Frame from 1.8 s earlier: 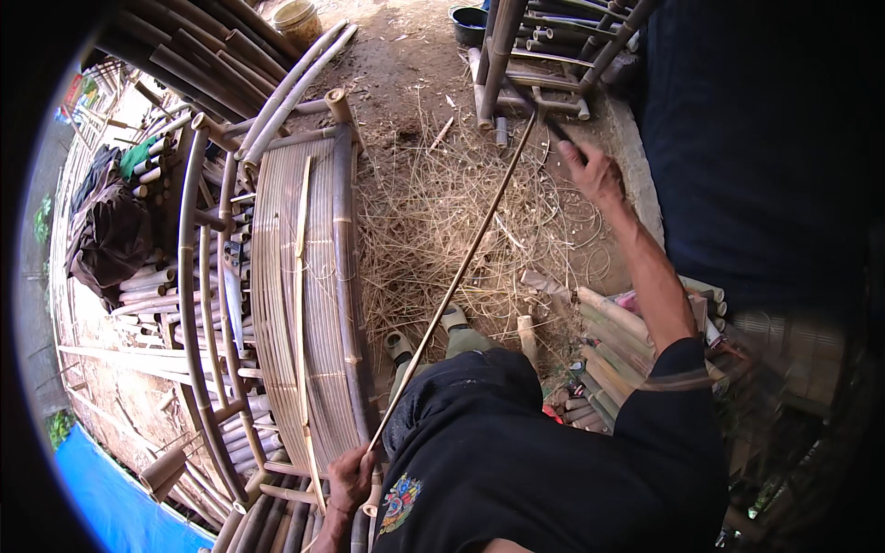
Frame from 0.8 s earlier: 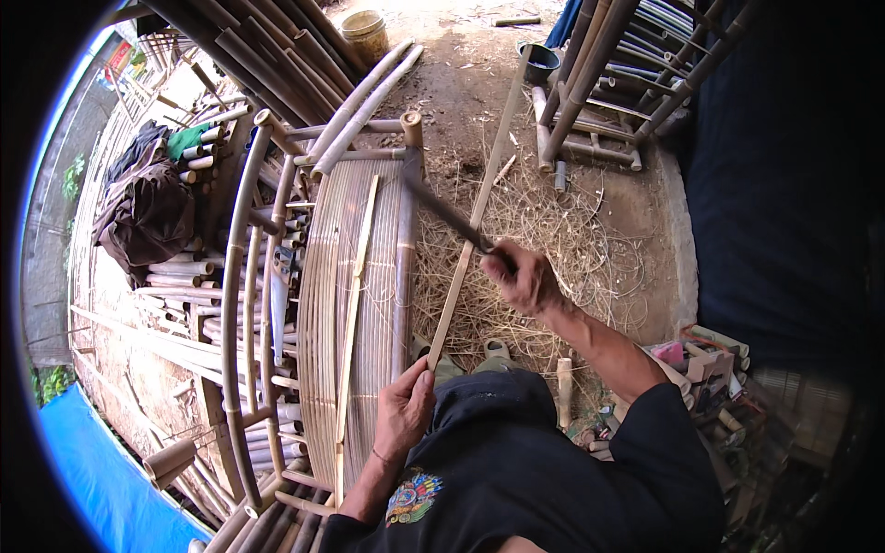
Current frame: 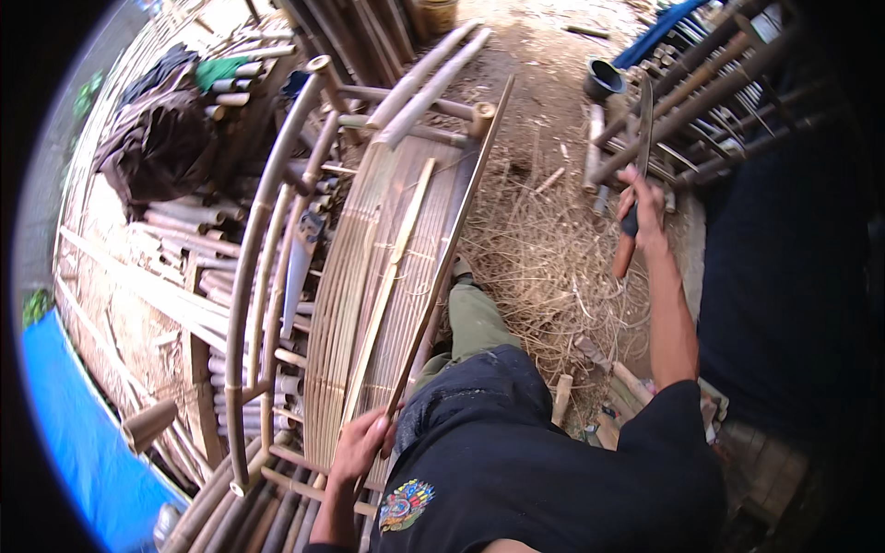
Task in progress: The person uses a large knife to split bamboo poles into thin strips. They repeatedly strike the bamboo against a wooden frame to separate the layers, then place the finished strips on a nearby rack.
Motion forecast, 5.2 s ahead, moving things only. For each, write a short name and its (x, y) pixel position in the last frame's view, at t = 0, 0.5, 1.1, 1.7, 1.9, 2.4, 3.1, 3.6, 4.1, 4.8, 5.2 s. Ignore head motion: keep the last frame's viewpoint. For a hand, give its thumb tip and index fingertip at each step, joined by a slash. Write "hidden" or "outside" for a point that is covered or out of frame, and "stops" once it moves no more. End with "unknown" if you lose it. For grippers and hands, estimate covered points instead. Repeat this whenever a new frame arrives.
large knife with wooden handle: (642, 166) (415, 124) (442, 162) (549, 265) (558, 268) (498, 241) (357, 248) (340, 280) stops
thin bamboo strip: (442, 270) (419, 212) (338, 293) (315, 263) (316, 251) (319, 257) (316, 289) (310, 346) (304, 347) (308, 345) (322, 341)
left hand: (386, 417)/(398, 403) (413, 277)/(404, 265) (337, 345)/(336, 341) (319, 237)/(323, 247) (322, 222)/(325, 232) (326, 238)/(325, 240) (322, 280)/(307, 285) (304, 389)/(301, 403) (297, 383)/(293, 396) (301, 382)/(299, 395) (306, 383)/(305, 396)
right hand: (628, 170)/(614, 180) (429, 181)/(435, 190) (464, 158)/(467, 164) (558, 279)/(566, 283) (564, 280)/(571, 285) (516, 257)/(522, 246) (389, 239)/(368, 233) (323, 283)/(319, 280) (318, 272)/(316, 268) (321, 274)/(322, 267) (322, 292)/(313, 283)

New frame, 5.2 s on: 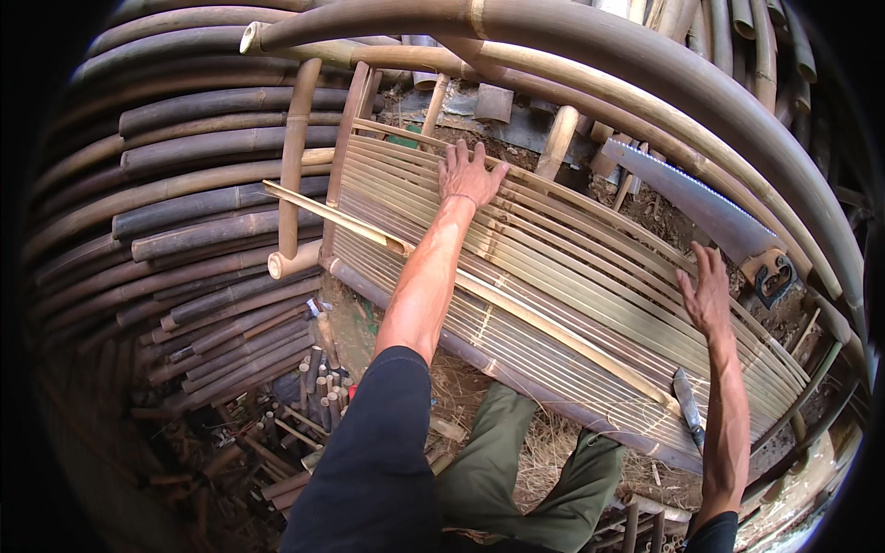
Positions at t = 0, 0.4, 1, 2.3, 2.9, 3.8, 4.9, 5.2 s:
large knife with wooden handle: (690, 409) (690, 409) hidden (686, 411) (563, 547) outside outside outside
wide split bamboo slat: (495, 299) (495, 299) (495, 299) (495, 299) (519, 320) outside hidden hidden
left hand: (506, 160)/(478, 142) (512, 153)/(493, 144) (511, 162)/(495, 153) (647, 292)/(651, 260) (520, 331)/(522, 318) outside/(424, 542) unknown
right hand: (681, 273)/(698, 248) (682, 257)/(691, 244) (685, 256)/(691, 258) (684, 435)/(697, 423) (552, 536)/(551, 539) outside outside (345, 541)/(360, 541)

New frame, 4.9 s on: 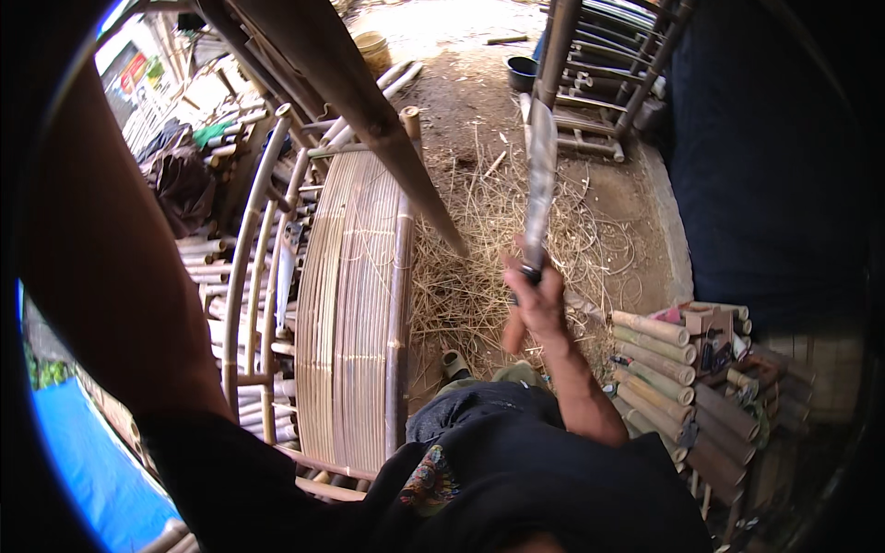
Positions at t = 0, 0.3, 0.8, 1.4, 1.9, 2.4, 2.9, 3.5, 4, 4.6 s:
large knife with wooden handle: (535, 228) (620, 361) (639, 294) (643, 194) (654, 203) (672, 185) (676, 180) (685, 152) (663, 148) (652, 128)
wide split bamboo slat: (366, 111) (496, 38) (574, 130) (630, 190) (638, 195) (662, 192) (650, 153) (649, 140) (607, 113) (616, 116)
left hand: (201, 7)/outside outside (556, 118)/(559, 85) (622, 203)/(637, 188) (628, 207)/(647, 192) (663, 192)/(668, 143) (824, 205)/(813, 164) (674, 120)/(687, 114) (781, 128)/(767, 93) (663, 96)/(671, 89)
right hand: (510, 272)/(516, 245) (600, 377)/(607, 360) (629, 338)/(629, 310) (654, 274)/(652, 247) (660, 277)/(660, 255) (671, 249)/(664, 237) (671, 194)/(653, 206) (671, 183)/(664, 202) (653, 143)/(646, 170) (640, 154)/(643, 165)

